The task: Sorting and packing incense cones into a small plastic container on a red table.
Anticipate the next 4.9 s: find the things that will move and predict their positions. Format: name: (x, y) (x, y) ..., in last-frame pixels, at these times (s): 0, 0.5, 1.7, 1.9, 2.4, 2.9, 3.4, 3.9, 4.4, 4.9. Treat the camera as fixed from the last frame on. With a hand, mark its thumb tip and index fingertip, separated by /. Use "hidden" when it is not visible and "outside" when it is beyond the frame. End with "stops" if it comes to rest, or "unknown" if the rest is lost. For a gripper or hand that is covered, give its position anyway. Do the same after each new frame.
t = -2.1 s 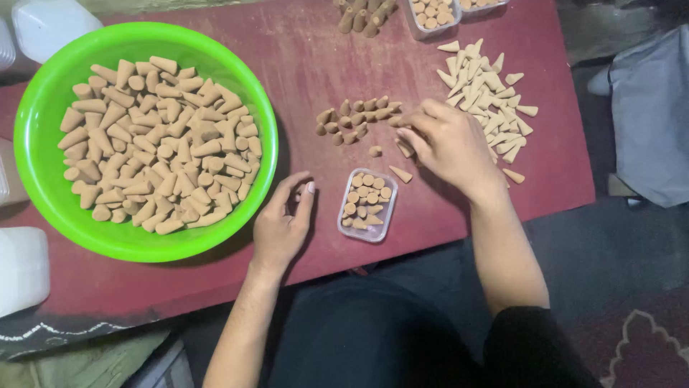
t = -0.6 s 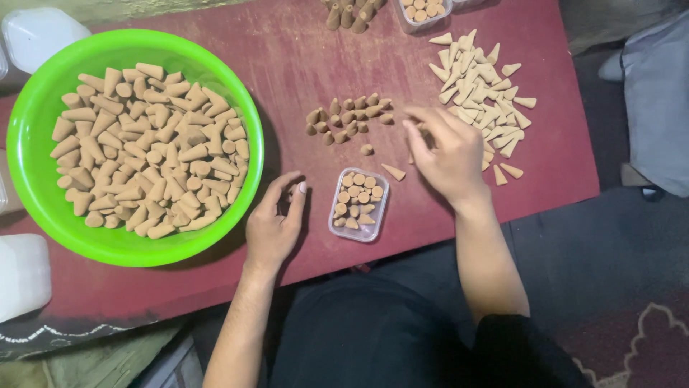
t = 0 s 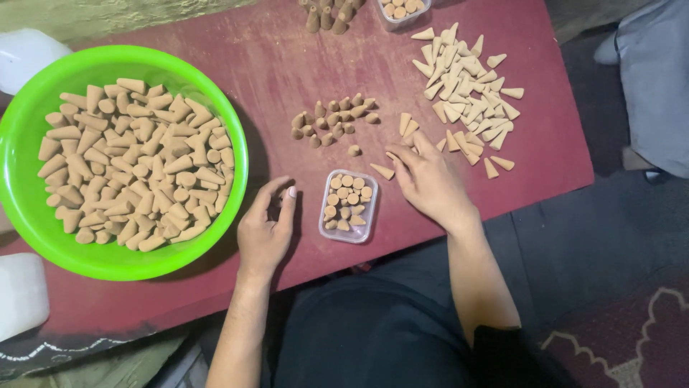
brown incense cone: (391, 155) (354, 126) hidden hidden hidden hidden hidden hidden hidden hidden
brown incense cone: (382, 170) (382, 170) (382, 170) (388, 171) (332, 167) (301, 143) (297, 144) stops
brown incense cone: (405, 123) (405, 123) (405, 123) (405, 123) (405, 123) (407, 131) (392, 137) (375, 126) stops
left hand: (293, 192)/(290, 178) (292, 193)/(287, 178) (296, 192)/(292, 179) (291, 193)/(290, 181) (331, 176)/(331, 166) (308, 153)/(308, 148) (305, 154)/(299, 137) (308, 157)/(294, 133) stops
right hand: (397, 163)/(385, 154) (361, 126)/(354, 121) (383, 177)/(378, 162) (390, 174)/(379, 160) (416, 144)/(419, 126) (403, 137)/(407, 120) (396, 142)/(386, 135) (380, 135)/(383, 114) (415, 145)/(417, 132) (410, 145)/(411, 136)

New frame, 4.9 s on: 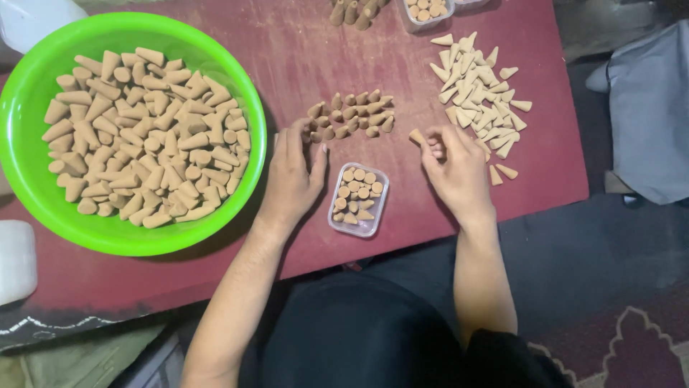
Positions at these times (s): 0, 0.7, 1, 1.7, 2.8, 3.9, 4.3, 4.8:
small clear plastic container: (358, 199) (358, 199) (358, 199) (358, 199) (358, 199) (358, 199) (358, 199) (367, 186)
brown incense cone: (418, 137) (362, 133) (386, 132) hidden hidden hidden hidden hidden
bunch of brown incense cones: (476, 152) (476, 152) (475, 152) (473, 152) (482, 160) (467, 164) (458, 169) (436, 176)
left hand: (325, 145)/(313, 120) (324, 148)/(312, 117) (329, 148)/(314, 128) (456, 140)/(478, 131) (465, 155)/(474, 143) (445, 170)/(452, 156) (438, 181)/(443, 170) (404, 213)/(394, 151)
right hand: (425, 143)/(428, 135) (373, 134)/(363, 128) (456, 153)/(458, 143) (515, 175)/(525, 163) (481, 170)/(494, 144) (466, 174)/(466, 151) (454, 177)/(451, 156) (431, 179)/(434, 162)

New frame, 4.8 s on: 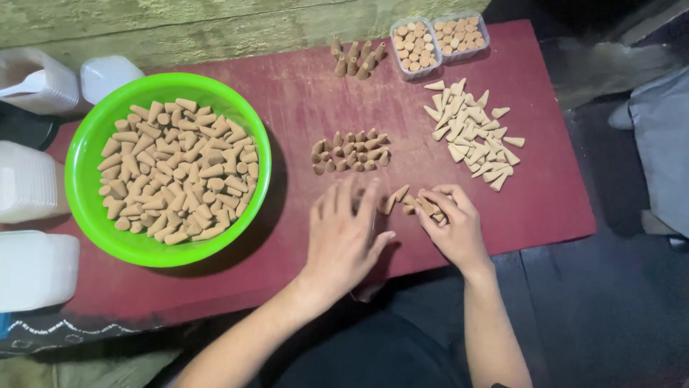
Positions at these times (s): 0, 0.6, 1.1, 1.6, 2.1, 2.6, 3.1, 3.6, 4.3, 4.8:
small clear plastic container: (357, 213) (270, 244) (266, 244) (253, 249) stops
bunch of brown incense cones: (424, 206) (409, 202) (399, 206) hidden hidden hidden hidden hidden hidden hidden
brown incense cone: hidden (406, 212) (323, 184) stops
brown incense cone: hidden (373, 177) (373, 177) (371, 175) (354, 191) (326, 220) (342, 219) hidden hidden hidden
brown incense cone: hidden hidden hidden hidden hidden hidden (395, 191) (395, 193) (351, 189) (332, 184)
left hand: (389, 239)/(375, 181) (284, 255)/(252, 232) (284, 245)/(250, 236) (314, 275)/(309, 267) (337, 240)/(333, 227) (319, 239)/(307, 213) (339, 229)/(337, 218) (325, 236)/(313, 214) (330, 246)/(325, 231) (329, 246)/(323, 233)
right hand: (420, 209)/(421, 193) (416, 210)/(421, 204) (315, 189)/(317, 184) (370, 181)/(377, 172) (357, 193)/(346, 190) (336, 220)/(328, 217) (381, 211)/(381, 211) (402, 191)/(399, 180) (348, 194)/(338, 183) (326, 189)/(323, 174)

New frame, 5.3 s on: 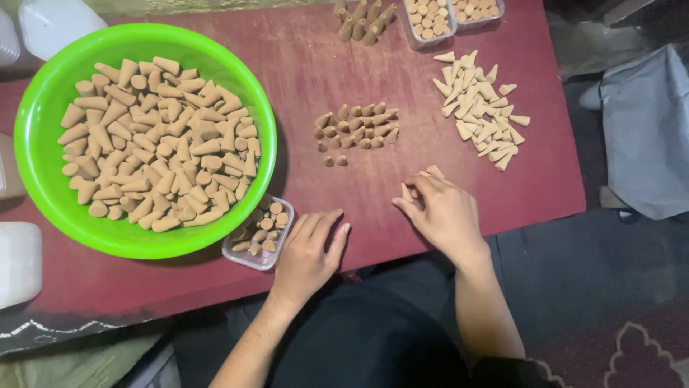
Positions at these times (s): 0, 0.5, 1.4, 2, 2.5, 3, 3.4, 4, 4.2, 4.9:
brown incense cone: (407, 193) (361, 162) stops
brown incense cone: hidden hidden (404, 175) (370, 158) stops
brown incense cone: hidden hidden hidden hidden (424, 177) (406, 161) (387, 160) stops
brown incense cone: hidden hidden hidden hidden hidden hidden hidden (415, 159) (396, 153) (393, 152)
right hand: (399, 202)/(406, 187) (360, 168)/(356, 159) (404, 183)/(399, 171) (369, 164)/(366, 147) (429, 186)/(423, 173) (403, 167)/(399, 155) (392, 165)/(390, 147) (426, 165)/(418, 158) (405, 161)/(399, 158) (427, 217)/(438, 197)

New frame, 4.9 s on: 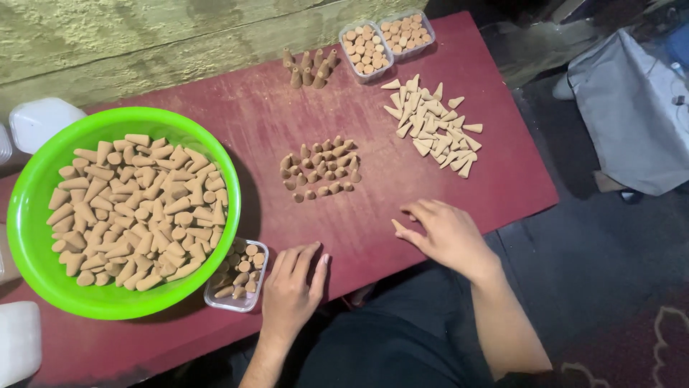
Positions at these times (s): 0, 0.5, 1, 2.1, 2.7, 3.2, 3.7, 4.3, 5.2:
small clear plastic container: (237, 275) (237, 275) (237, 275) (237, 275) (237, 275) (244, 276) (285, 265) (361, 236) (360, 238)
brown incense cone: (397, 225) (385, 192) (338, 123) (322, 130) (322, 130) (322, 130) (322, 130) (322, 130) (324, 125)
brown incense cone: hidden hidden (410, 212) (344, 130) (331, 123) (338, 124) stops
left hand: (325, 257)/(317, 245) (325, 257)/(318, 245) (322, 259)/(312, 247) (320, 261)/(311, 249) (319, 263)/(312, 251) (260, 301)/(223, 304) (299, 287)/(259, 271) (363, 263)/(348, 226) (316, 136)/(319, 123)
right hand: (394, 231)/(403, 211) (383, 194)/(382, 192) (338, 125)/(334, 118) (349, 139)/(344, 131) (332, 128)/(316, 116) (381, 221)/(373, 221) (376, 229)/(368, 229) (390, 231)/(385, 219) (409, 199)/(407, 190)

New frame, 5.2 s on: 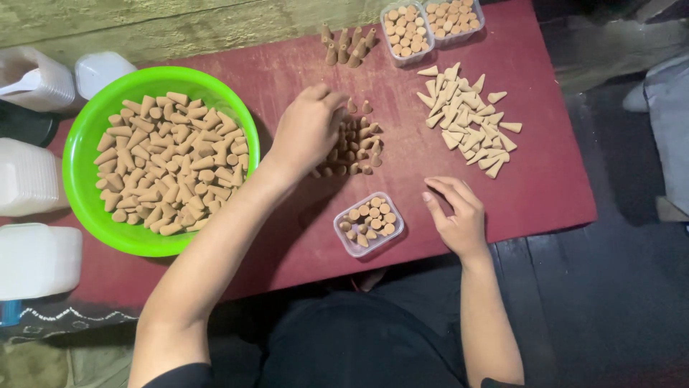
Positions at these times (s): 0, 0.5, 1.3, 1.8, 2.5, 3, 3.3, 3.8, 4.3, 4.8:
brown incense cone: (351, 106) (359, 119) (379, 230) (371, 233) (377, 235) (377, 235) (377, 235) (377, 235) hidden hidden
brown incense cone: (367, 107) (367, 107) (367, 107) (367, 107) (367, 107) (367, 107) (366, 108) (379, 149) (396, 201) (361, 224)
left hand: (341, 116)/(345, 103) (359, 116)/(367, 116) (333, 218)/(337, 210) (323, 217)/(325, 206) (329, 185)/(329, 176) (361, 132)/(362, 121) (366, 134)/(365, 127) (347, 109)/(350, 116) (381, 199)/(386, 196) (321, 214)/(328, 208)
right hand: (424, 192)/(424, 183) (436, 190)/(434, 182) (378, 234)/(377, 232) (368, 240)/(365, 232) (421, 197)/(419, 193) (427, 200)/(422, 196) (428, 199)/(422, 196) (428, 201)/(423, 199) (404, 221)/(413, 198) (357, 229)/(362, 222)

